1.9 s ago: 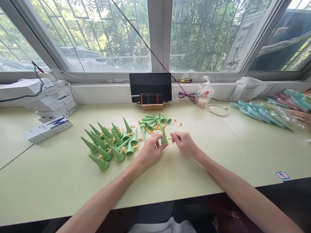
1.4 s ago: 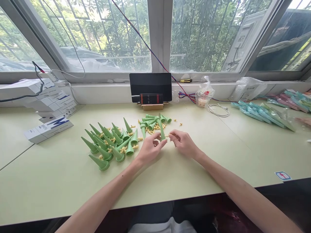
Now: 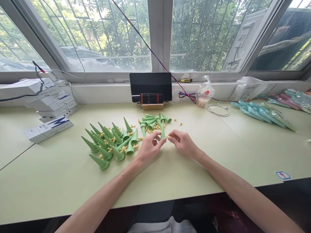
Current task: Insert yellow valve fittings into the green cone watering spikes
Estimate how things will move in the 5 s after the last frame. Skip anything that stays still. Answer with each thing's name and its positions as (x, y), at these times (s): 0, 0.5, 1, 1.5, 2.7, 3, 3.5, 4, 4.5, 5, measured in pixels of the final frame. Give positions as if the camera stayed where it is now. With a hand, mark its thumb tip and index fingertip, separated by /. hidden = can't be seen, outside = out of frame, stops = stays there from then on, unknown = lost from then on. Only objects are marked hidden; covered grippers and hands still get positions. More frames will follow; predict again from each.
green cone watering spike: (163, 133) (165, 135) (166, 136) (166, 133) (168, 136) (167, 141) (164, 145) (166, 141) stops
yellow valve fitting: (169, 137) (169, 138) (170, 141) (170, 140) (171, 141) (171, 144) (170, 146) (170, 143) stops
left hand: (167, 138)/(164, 136) (165, 140)/(165, 135) (166, 142)/(167, 135) (166, 140)/(168, 133) (167, 141)/(169, 138) (166, 142)/(168, 146) (166, 142)/(165, 150) (165, 139)/(165, 147) (166, 136)/(166, 146) (171, 143)/(169, 140)
right hand: (168, 137)/(170, 140) (170, 137)/(172, 143) (170, 135)/(175, 144) (169, 134)/(174, 144) (168, 137)/(177, 144) (167, 139)/(175, 146) (167, 141)/(175, 147) (168, 137)/(167, 133) (169, 134)/(170, 142) (167, 137)/(169, 140)

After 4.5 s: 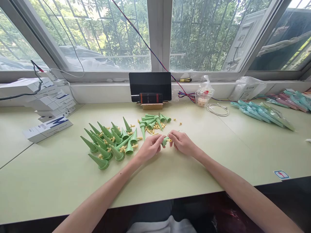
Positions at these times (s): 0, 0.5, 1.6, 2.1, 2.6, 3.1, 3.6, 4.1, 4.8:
left hand: (166, 136)/(166, 146) (171, 143)/(168, 139) (170, 146)/(166, 140) (168, 146)/(166, 141) (167, 147)/(167, 141) (169, 146)/(169, 141) stops
right hand: (168, 134)/(169, 141) (167, 137)/(168, 140) (166, 140)/(167, 140) (166, 141)/(166, 140) (166, 142)/(166, 140) (166, 141)/(166, 137) (166, 141)/(165, 135) (166, 140)/(166, 138) (167, 140)/(171, 139)

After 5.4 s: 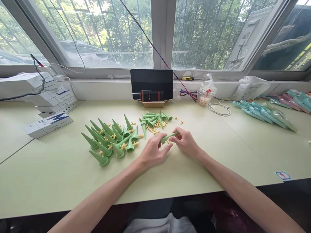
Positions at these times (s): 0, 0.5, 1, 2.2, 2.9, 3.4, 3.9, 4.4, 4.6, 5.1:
green cone watering spike: (167, 138) (167, 138) (167, 138) (167, 140) (167, 140) (169, 137) (168, 137) (166, 136) (166, 134) (164, 131)
yellow valve fitting: (169, 142) (169, 142) (169, 143) (168, 143) (169, 143) (170, 142) (170, 142) (168, 140) (169, 137) (168, 135)
left hand: (172, 144)/(169, 138) (172, 144)/(170, 139) (171, 146)/(170, 140) (172, 144)/(172, 141) (172, 145)/(173, 142) (171, 145)/(171, 140) (172, 145)/(171, 139) (172, 144)/(168, 135) (168, 139)/(167, 133) (167, 137)/(168, 135)
right hand: (168, 137)/(175, 138) (168, 138)/(172, 137) (168, 139)/(169, 136) (167, 140)/(172, 140) (168, 139)/(173, 140) (169, 138)/(170, 137) (168, 137)/(169, 135) (168, 140)/(167, 130) (169, 138)/(169, 125) (169, 137)/(171, 121)

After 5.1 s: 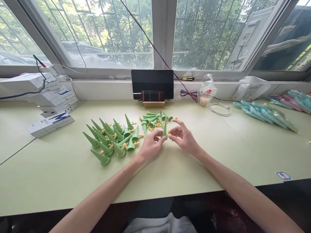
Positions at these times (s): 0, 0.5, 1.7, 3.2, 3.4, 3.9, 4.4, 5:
green cone watering spike: (165, 131) (168, 131) (170, 135) (166, 139) (165, 138) (163, 140) stops
yellow valve fitting: (169, 135) (170, 136) (171, 140) (169, 140) stops
left hand: (168, 136)/(168, 135) (172, 138)/(170, 135) (171, 141)/(170, 146) (164, 136)/(164, 136) (163, 136)/(162, 134) (152, 130)/(155, 130) (154, 131)/(159, 131) (160, 134)/(162, 133)
right hand: (169, 137)/(171, 121) (167, 140)/(172, 137) (169, 142)/(173, 143) (169, 139)/(171, 144) (169, 139)/(170, 143) (169, 141)/(168, 143) (174, 133)/(173, 137) (185, 118)/(182, 120)

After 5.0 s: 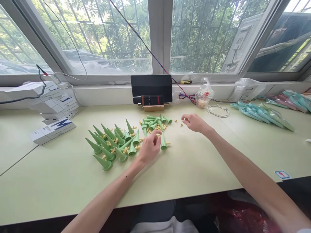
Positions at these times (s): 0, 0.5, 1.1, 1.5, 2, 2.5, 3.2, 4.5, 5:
small yellow valve cap: (182, 126) (182, 125) (183, 125) (173, 128) (168, 135) (167, 136) (169, 136) (167, 138) (174, 130)
left hand: (161, 137)/(163, 136) (161, 135)/(164, 133) (164, 137)/(164, 137) (165, 137)/(165, 138) (166, 138)/(166, 139) (164, 137)/(164, 141) (166, 140)/(167, 142) (165, 138)/(165, 142) (165, 140)/(164, 141)
right hand: (185, 121)/(182, 122) (184, 124)/(180, 122) (184, 125)/(183, 126) (174, 128)/(174, 129) (170, 133)/(168, 136) (169, 135)/(167, 136) (170, 133)/(171, 140) (168, 136)/(168, 141) (174, 128)/(174, 132)

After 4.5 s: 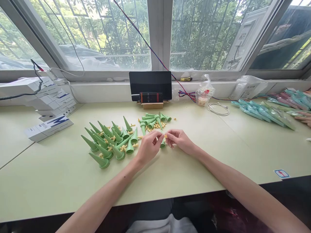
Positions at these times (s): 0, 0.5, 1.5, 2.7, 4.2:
green cone watering spike: (163, 142) (162, 141) (160, 137) (158, 131) (159, 132)
yellow valve fitting: hidden (166, 142) (165, 137) (163, 134) (163, 136)
small yellow valve cap: (165, 136) (172, 129) (171, 129) (168, 132) (166, 136)
left hand: (163, 136)/(163, 140) (163, 138)/(162, 140) (164, 138)/(165, 134) (161, 135)/(159, 125) (165, 136)/(164, 133)
right hand: (166, 134)/(166, 140) (172, 126)/(173, 130) (171, 128)/(171, 131) (169, 131)/(168, 134) (165, 137)/(165, 137)

